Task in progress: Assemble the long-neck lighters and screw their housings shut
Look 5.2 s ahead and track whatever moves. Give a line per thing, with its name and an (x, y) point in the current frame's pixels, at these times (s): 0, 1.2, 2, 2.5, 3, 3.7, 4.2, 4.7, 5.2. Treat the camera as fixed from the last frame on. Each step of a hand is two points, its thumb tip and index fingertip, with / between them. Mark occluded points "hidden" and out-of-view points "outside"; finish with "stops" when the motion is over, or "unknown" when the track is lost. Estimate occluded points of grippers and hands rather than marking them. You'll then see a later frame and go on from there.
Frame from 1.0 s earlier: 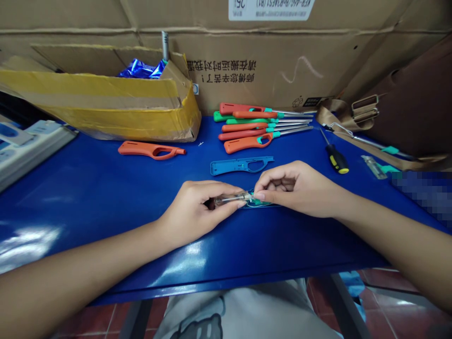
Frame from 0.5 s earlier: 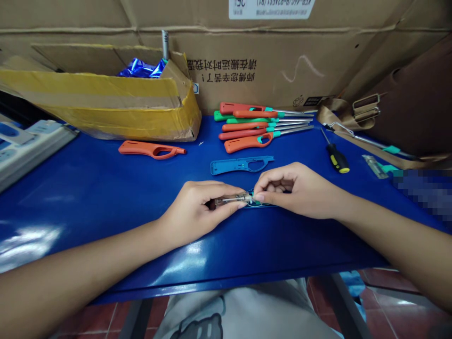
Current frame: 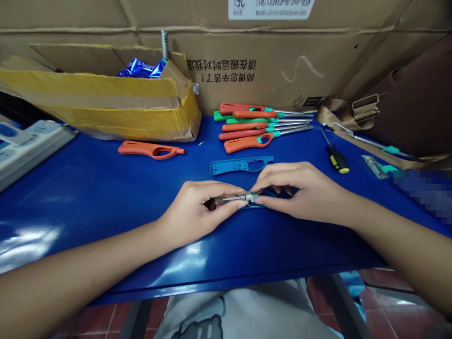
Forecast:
right hand: (258, 201)/(252, 197) (252, 194)/(254, 200) (259, 193)/(255, 195) (253, 193)/(252, 198) (257, 196)/(257, 201) (260, 197)/(257, 199) (262, 197)/(260, 198) (293, 203)/(289, 206) (290, 202)/(297, 211)

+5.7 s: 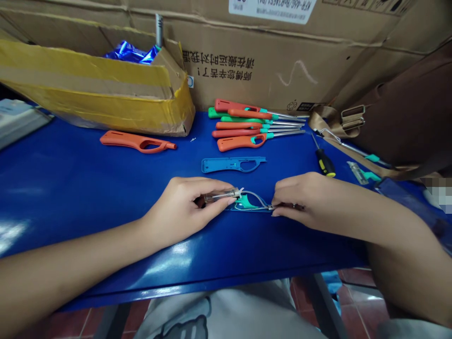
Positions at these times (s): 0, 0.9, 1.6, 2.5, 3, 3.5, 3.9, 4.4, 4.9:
blue long-neck lighter body with inner mechanism: (244, 202) (243, 196) (242, 193) (242, 194) (240, 196) (233, 197) (234, 197) (239, 197) (244, 193)
left hand: (235, 201)/(236, 193) (234, 199)/(235, 192) (223, 198)/(235, 190) (216, 198)/(225, 198) (219, 204)/(224, 198) (220, 205)/(225, 203) (220, 204)/(226, 203) (220, 206)/(223, 201) (218, 205)/(219, 199)
right hand: (273, 210)/(280, 217) (269, 199)/(274, 201) (266, 197)/(276, 200) (266, 198)/(276, 201) (254, 190)/(252, 185) (237, 195)/(237, 192) (236, 193)/(238, 192) (238, 188)/(240, 189) (277, 190)/(278, 191)

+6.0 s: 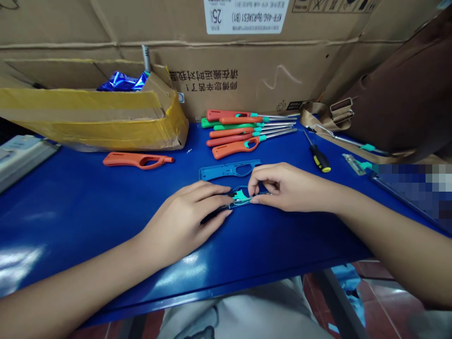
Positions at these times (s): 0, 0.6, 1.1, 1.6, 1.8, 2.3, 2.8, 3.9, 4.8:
left hand: (229, 212)/(236, 204) (232, 210)/(240, 204) (234, 209)/(241, 204) (233, 210)/(242, 205) (233, 210)/(242, 205) (232, 209)/(242, 204) (233, 209)/(243, 205) (231, 212)/(242, 206) (206, 210)/(210, 210)
right hand: (253, 199)/(252, 198) (255, 200)/(253, 200) (248, 202)/(244, 200) (246, 198)/(245, 199) (246, 198)/(245, 200) (248, 200)/(245, 202) (250, 202)/(243, 204) (260, 195)/(260, 198) (263, 197)/(269, 198)

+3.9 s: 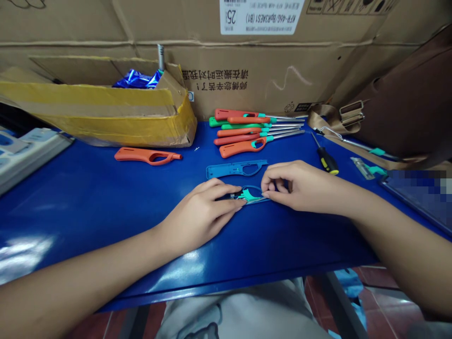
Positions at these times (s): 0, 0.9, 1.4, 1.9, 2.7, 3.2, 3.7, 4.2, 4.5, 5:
left hand: (237, 210)/(248, 204) (213, 206)/(217, 207) (210, 208)/(217, 209) (209, 211)/(216, 209) (221, 211)/(243, 204) (221, 213)/(240, 203) (217, 213)/(245, 203) stops
right hand: (267, 194)/(267, 197) (270, 196)/(275, 198) (271, 196)/(280, 198) (275, 187)/(281, 187) (253, 200)/(250, 195) (264, 163)/(258, 164) (261, 191)/(257, 186) (263, 198)/(261, 200) (269, 197)/(266, 197) (273, 212)/(267, 216)

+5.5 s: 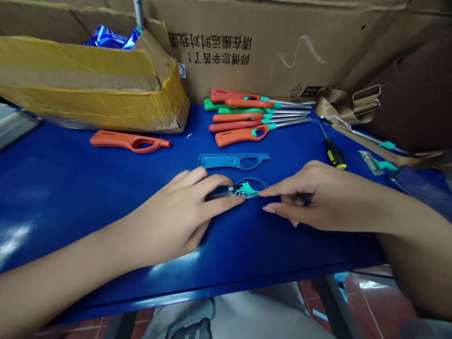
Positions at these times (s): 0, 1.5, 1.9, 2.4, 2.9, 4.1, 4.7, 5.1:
blue long-neck lighter body with inner mechanism: (246, 189) (244, 192) (242, 190) (243, 191) (243, 191) (241, 195) stops
blue lighter housing cover half: (232, 161) (232, 162) (236, 163) (238, 159) (233, 170) (237, 189) stops
left hand: (212, 210)/(248, 199) (212, 199)/(215, 190) (210, 200)/(213, 199) (210, 183)/(217, 161) (212, 184)/(217, 160) (214, 204)/(223, 189) stops
right hand: (266, 210)/(272, 217) (262, 172)/(254, 170) (262, 173)/(265, 171) (263, 154)/(266, 153) (258, 170)/(246, 154) (252, 202)/(242, 182) stops

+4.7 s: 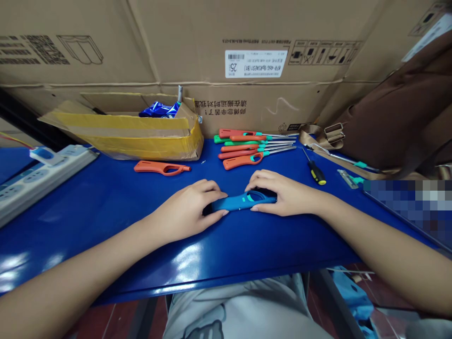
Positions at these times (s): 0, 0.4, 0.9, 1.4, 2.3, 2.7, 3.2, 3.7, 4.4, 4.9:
blue long-neck lighter body with inner mechanism: (244, 205) (244, 205) (243, 206) (239, 203) (240, 205) (240, 200) (244, 191) (243, 182) (241, 194) (241, 203)
blue lighter housing cover half: (242, 201) (241, 201) (240, 201) (237, 200) (237, 203) (237, 198) (239, 190) (240, 180) (238, 193) (238, 202)
left hand: (225, 211)/(231, 200) (224, 210)/(230, 202) (224, 209)/(230, 200) (223, 209)/(223, 199) (235, 214)/(243, 203) (233, 207)/(239, 198) (231, 199)/(235, 192) (225, 183)/(221, 190) (234, 200)/(235, 194) (237, 213)/(239, 203)
right hand: (253, 210)/(246, 196) (252, 209)/(244, 195) (250, 209)/(244, 195) (251, 206)/(245, 196) (250, 209)/(246, 205) (251, 203)/(248, 198) (260, 192)/(268, 195) (263, 184)/(267, 184) (251, 198)/(244, 190) (249, 208)/(242, 203)

